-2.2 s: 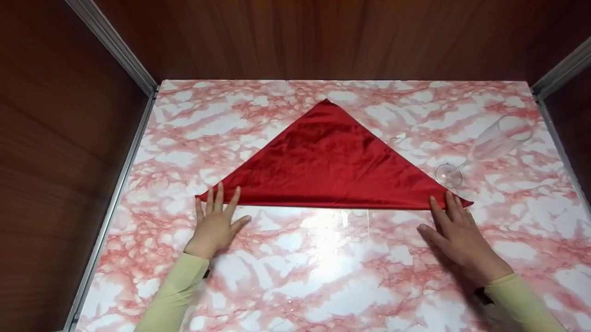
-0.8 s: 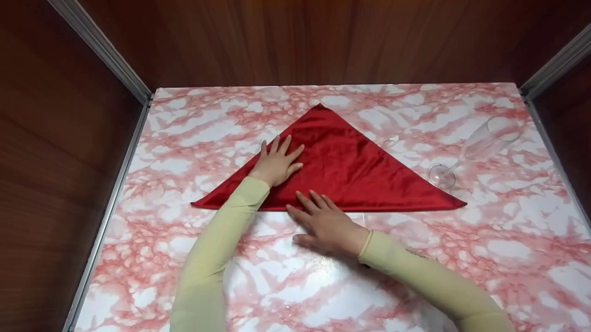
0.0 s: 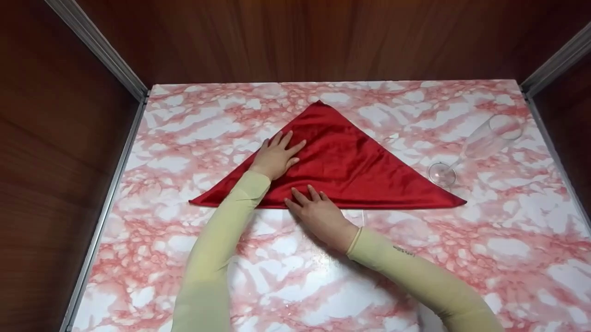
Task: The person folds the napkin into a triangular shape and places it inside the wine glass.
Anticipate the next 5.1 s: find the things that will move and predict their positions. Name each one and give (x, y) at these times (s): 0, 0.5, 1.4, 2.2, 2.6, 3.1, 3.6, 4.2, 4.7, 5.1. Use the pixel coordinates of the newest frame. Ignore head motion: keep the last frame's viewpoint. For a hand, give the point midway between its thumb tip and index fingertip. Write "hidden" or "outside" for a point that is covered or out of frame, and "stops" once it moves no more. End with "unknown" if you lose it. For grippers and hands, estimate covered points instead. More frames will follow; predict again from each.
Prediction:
red satin napkin: (325, 170) (324, 169) (316, 169) (312, 164) (313, 164) (312, 160) (305, 156) stops
left hand: (307, 148) (307, 147) (291, 167) (297, 163) (297, 159) (289, 160) (281, 168) (288, 163) (298, 144) (294, 147)
right hand: (299, 202) (300, 201) (332, 197) (315, 206) (306, 215) (316, 211) (335, 200) (322, 213) (313, 227) (315, 230)

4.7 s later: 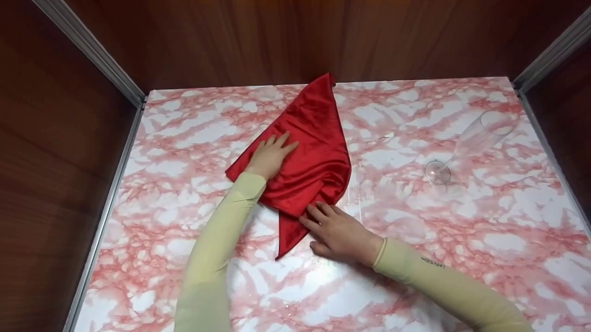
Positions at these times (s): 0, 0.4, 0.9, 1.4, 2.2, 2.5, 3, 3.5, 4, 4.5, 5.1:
red satin napkin: (301, 160) (302, 161) (302, 161) (300, 161) (279, 172) (278, 173) (279, 173) (279, 173) (288, 177) (311, 175) (324, 183)
left hand: (295, 146) (291, 149) (289, 147) (285, 148) (256, 162) (255, 162) (254, 162) (254, 162) (257, 167) (275, 194) (296, 216)
right hand: (311, 227) (313, 230) (315, 230) (316, 230) (343, 226) (328, 232) (330, 228) (341, 228) (365, 212) (383, 188) (357, 213)

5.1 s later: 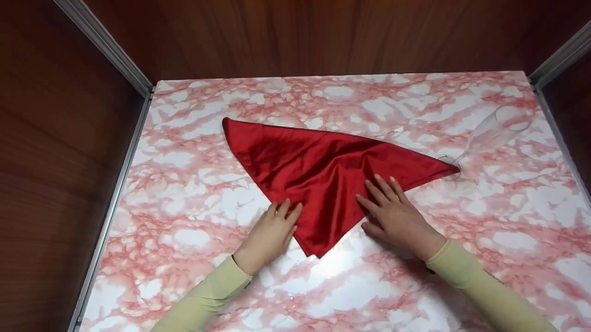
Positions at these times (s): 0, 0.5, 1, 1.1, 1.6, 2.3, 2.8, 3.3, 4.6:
red satin napkin: (331, 177) (327, 173) (329, 168) (329, 166) (328, 166) (326, 166) stops
left hand: (302, 209) (274, 164) (277, 165) (279, 166) (276, 165) (271, 162) unknown
right hand: (364, 208) (366, 199) (374, 182) (376, 178) (351, 224) (340, 253) (333, 256) (331, 257) (343, 221)

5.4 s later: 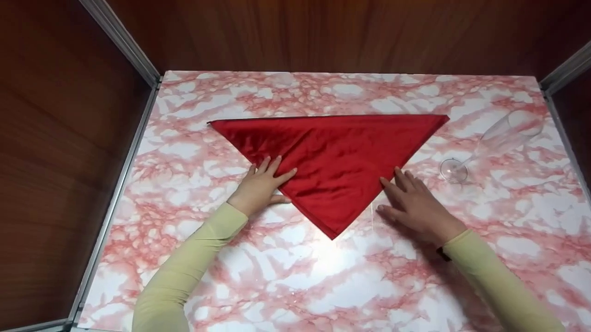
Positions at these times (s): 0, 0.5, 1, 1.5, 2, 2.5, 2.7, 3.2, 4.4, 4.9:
left hand: (299, 183) (323, 196) (326, 196) (329, 200) unknown
right hand: (386, 191) (369, 215) (346, 241) (348, 239) unknown

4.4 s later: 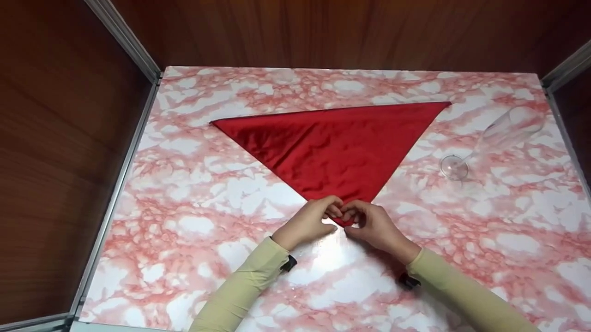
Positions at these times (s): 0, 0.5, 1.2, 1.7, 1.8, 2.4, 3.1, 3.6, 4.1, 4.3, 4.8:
left hand: (344, 214) (347, 212) (344, 201) (346, 203) (346, 205) (342, 207) (342, 204) (344, 202) (347, 199) (348, 196) (343, 190)
right hand: (347, 218) (348, 212) (354, 209) (354, 205) (354, 204) (353, 206) (348, 203) (350, 197) stops

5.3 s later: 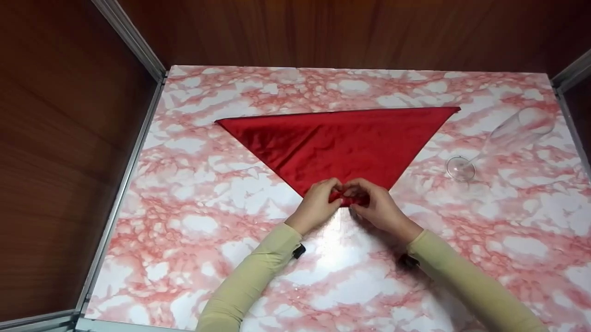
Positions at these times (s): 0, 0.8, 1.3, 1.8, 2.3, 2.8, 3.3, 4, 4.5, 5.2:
left hand: (347, 191) (339, 192) (344, 201) (343, 199) (344, 191) (338, 187) (336, 187) (343, 190) (341, 190) (335, 191)
right hand: (351, 194) (352, 192) (353, 192) (356, 191) (353, 191) (355, 184) stops

